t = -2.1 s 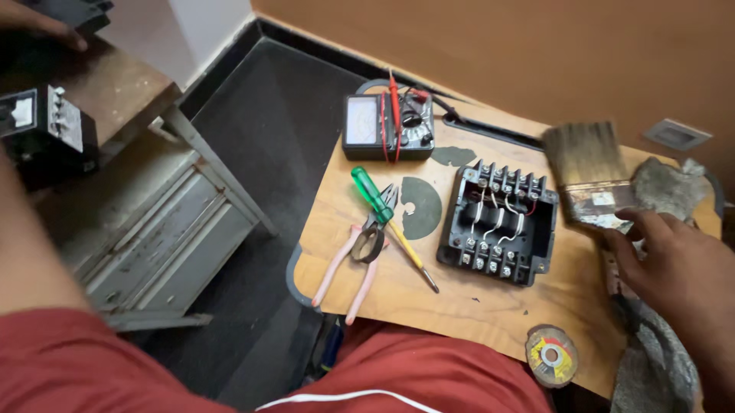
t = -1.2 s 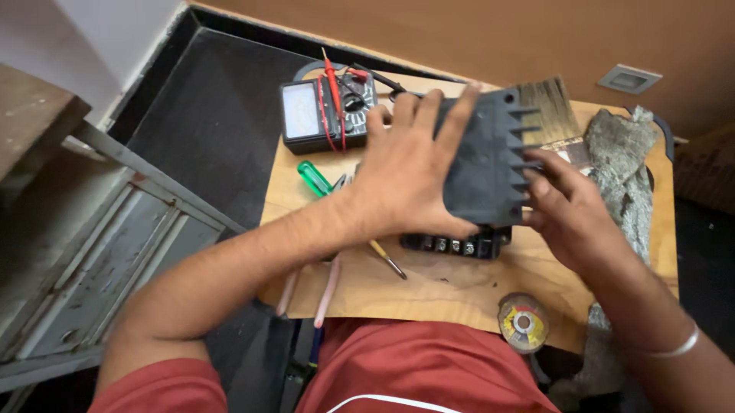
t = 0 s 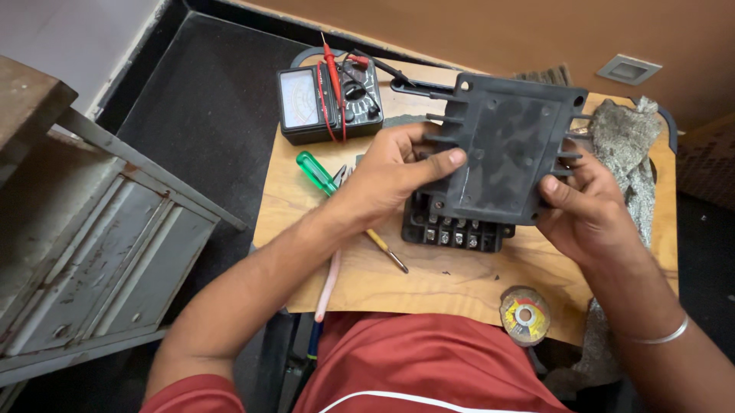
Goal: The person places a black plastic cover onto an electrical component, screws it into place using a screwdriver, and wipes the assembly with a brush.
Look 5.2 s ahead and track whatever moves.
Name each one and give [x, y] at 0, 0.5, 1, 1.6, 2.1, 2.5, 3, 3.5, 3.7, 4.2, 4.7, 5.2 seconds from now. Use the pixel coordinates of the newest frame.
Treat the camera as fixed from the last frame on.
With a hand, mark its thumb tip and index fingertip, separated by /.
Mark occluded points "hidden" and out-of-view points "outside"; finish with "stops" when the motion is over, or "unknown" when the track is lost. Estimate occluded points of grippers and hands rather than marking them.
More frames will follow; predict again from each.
black plastic finned cover: [506, 149] [504, 146] [453, 203] [456, 161] [464, 163] [459, 180] [450, 183] [452, 186] [454, 188] [470, 188] [476, 181] [476, 181]
left hand: [456, 158]/[468, 144] [455, 158]/[462, 140] [439, 151]/[439, 169] [468, 196]/[456, 158] [492, 227]/[483, 195] [427, 291]/[412, 216] [424, 237]/[411, 170] [422, 233]/[426, 173] [423, 236]/[429, 176] [409, 234]/[428, 179] [413, 229]/[428, 189] [417, 239]/[429, 190]
right hand: [547, 181]/[532, 140] [545, 185]/[534, 146] [518, 215]/[567, 133] [484, 250]/[567, 137] [485, 251]/[522, 119] [496, 255]/[500, 145] [485, 254]/[474, 164] [486, 256]/[468, 171] [487, 257]/[468, 174] [519, 267]/[527, 143] [515, 252]/[513, 147] [512, 247]/[515, 154]

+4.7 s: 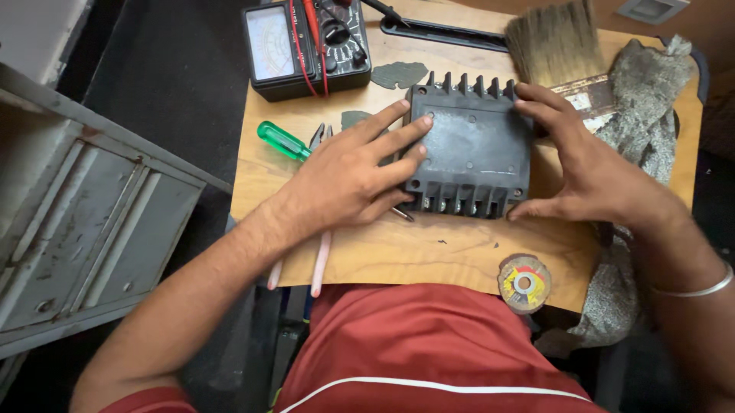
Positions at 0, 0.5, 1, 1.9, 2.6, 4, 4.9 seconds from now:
green-handled screwdriver: [305, 155] [305, 155] [305, 155] [363, 180] [689, 178] [640, 158] [626, 149]
left hand: [402, 200]/[417, 155] [406, 211]/[419, 156] [456, 190]/[465, 110] [331, 173]/[358, 132] [642, 158]/[669, 63] [505, 174]/[526, 144] [511, 175]/[538, 144]
right hand: [515, 223]/[517, 102] [512, 217]/[520, 110] [552, 210]/[588, 92] [572, 203]/[587, 157] outside/[701, 142] outside [664, 108]/outside

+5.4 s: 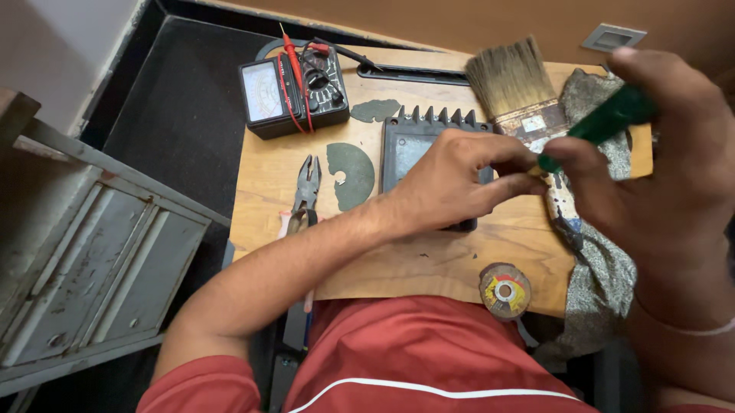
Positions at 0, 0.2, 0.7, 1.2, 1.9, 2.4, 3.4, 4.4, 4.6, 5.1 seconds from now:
black plastic finned cover: [427, 155] [427, 155] [427, 155] [427, 155] [427, 155] [427, 155] [453, 171] [457, 177] [459, 170] [450, 186]
black electrical component housing with terminals: [459, 226] [459, 226] [459, 226] [459, 226] hidden hidden [404, 223] [430, 226] [437, 227] [425, 237]
green-handled screwdriver: [554, 158] [548, 164] [541, 170] [541, 168] [564, 154] [559, 178] [535, 188] [562, 190] [664, 147] [652, 156]
left hand: [536, 190]/[534, 167] [526, 187]/[533, 169] [524, 190]/[540, 182] [524, 186]/[538, 178] [532, 196]/[538, 179] [530, 195]/[543, 179] [467, 232]/[495, 139] [477, 157]/[456, 107] [500, 189]/[443, 112] [468, 241]/[498, 164]
right hand: [556, 142]/[635, 59] [592, 151]/[621, 71] [572, 165]/[609, 75] [579, 173]/[600, 90] [555, 160]/[613, 78] [559, 158]/[631, 93] [678, 180]/[657, 204] [687, 120]/[676, 183] outside outside

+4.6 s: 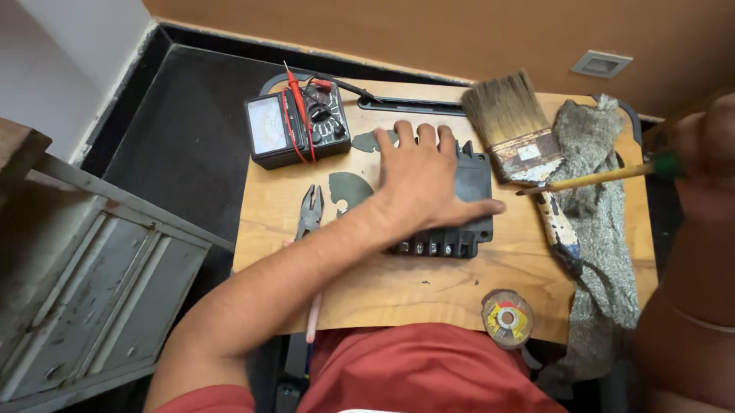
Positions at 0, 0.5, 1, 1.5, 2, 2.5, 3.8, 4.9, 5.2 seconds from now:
black plastic finned cover: [454, 193] [446, 208] [466, 214] [463, 180] [458, 173] [453, 175] [442, 169] stops
black electrical component housing with terminals: [434, 248] [423, 258] [465, 264] [457, 243] [452, 235] stops
green-handled screwdriver: [649, 169] [639, 177] [642, 190] [588, 207] [543, 204] [489, 207] [493, 181] stops
left hand: [494, 210]/[437, 136] [465, 261]/[492, 185] [446, 276]/[492, 166] [410, 237]/[494, 184] [414, 229]/[474, 191] [414, 233]/[472, 190] [468, 211]/[472, 205] [476, 207]/[485, 200] [481, 208]/[484, 204]
right hand: outside outside/[726, 174] outside [716, 177]/[702, 218] [685, 142]/[648, 185] [599, 148]/[604, 190] [491, 173]/[536, 99] [493, 183]/[510, 104] [489, 162]/[530, 97]

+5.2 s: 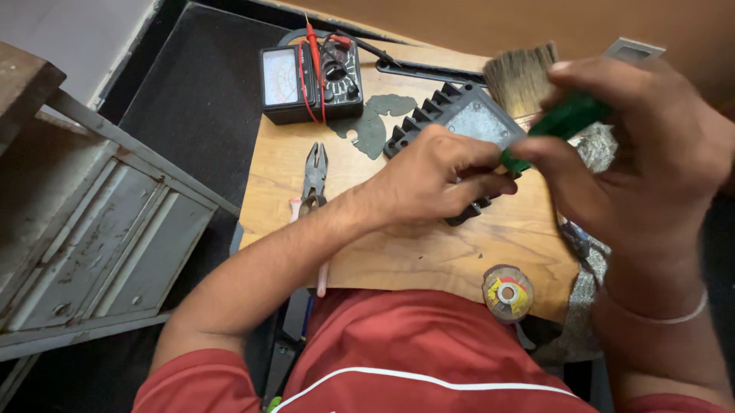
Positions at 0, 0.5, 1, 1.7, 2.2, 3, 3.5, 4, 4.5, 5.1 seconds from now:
black plastic finned cover: [465, 135] [465, 135] [465, 135] [473, 155] [471, 148] stops
green-handled screwdriver: [517, 157] [521, 152] [524, 161] [513, 187] [519, 161] [523, 163] [511, 156] [510, 152] [511, 147] [502, 157]
left hand: [502, 183]/[505, 180] [501, 184]/[506, 177] [502, 188]/[506, 183] [479, 174]/[504, 146] [476, 166]/[503, 139] [475, 168]/[501, 143] [472, 167]/[499, 142] [470, 167]/[489, 145] [472, 165]/[493, 141] [467, 167]/[487, 144]
right hand: [521, 130]/[579, 57] [537, 117]/[601, 47] [521, 153]/[588, 71] [502, 147]/[546, 134] [628, 54]/[581, 129] [538, 133]/[571, 55] [525, 130]/[560, 52] [520, 117]/[578, 69] [513, 124]/[531, 72] [507, 155]/[510, 94]

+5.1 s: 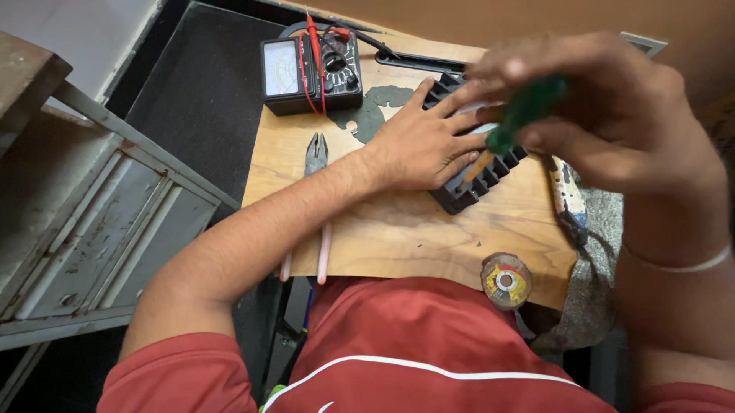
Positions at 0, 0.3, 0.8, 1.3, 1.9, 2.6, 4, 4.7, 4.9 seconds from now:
green-handled screwdriver: [502, 139] [506, 142] [509, 142] [502, 141] [514, 138] [510, 142] [503, 145] [508, 135] [517, 151]
right hand: [506, 138]/[508, 75] [506, 160]/[527, 91] [492, 140]/[506, 71] [514, 138]/[537, 43] [512, 126]/[568, 26] [523, 133]/[553, 50] [513, 135]/[541, 56] [525, 89]/[573, 34] [538, 165]/[530, 125]

